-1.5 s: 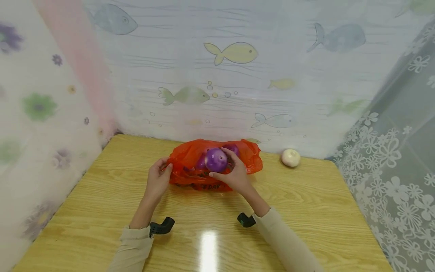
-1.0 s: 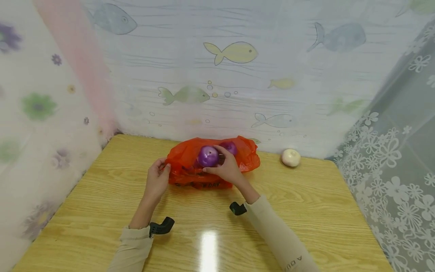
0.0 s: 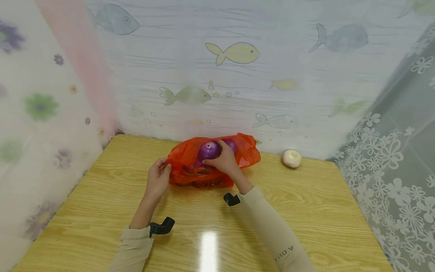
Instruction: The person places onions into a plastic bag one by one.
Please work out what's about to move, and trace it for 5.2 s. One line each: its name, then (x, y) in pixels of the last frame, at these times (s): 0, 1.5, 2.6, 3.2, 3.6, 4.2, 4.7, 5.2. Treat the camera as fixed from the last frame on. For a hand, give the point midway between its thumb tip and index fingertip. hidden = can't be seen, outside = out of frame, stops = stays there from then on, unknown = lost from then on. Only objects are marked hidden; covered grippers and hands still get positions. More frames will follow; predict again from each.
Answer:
right hand: (206, 151) (208, 151) (232, 146) (280, 152) (293, 156) (294, 157) (291, 157) (286, 157)

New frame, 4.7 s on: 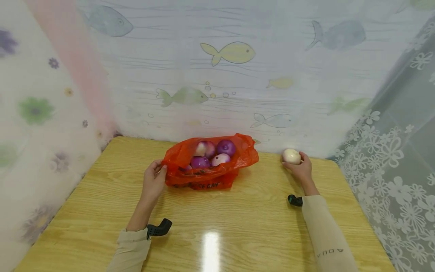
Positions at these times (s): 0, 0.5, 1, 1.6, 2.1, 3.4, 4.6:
white onion: (292, 157) (286, 156) (274, 148) (238, 150) (217, 156) (209, 153) (209, 155)
right hand: (290, 157) (285, 156) (272, 149) (237, 151) (215, 156) (207, 154) (205, 154)

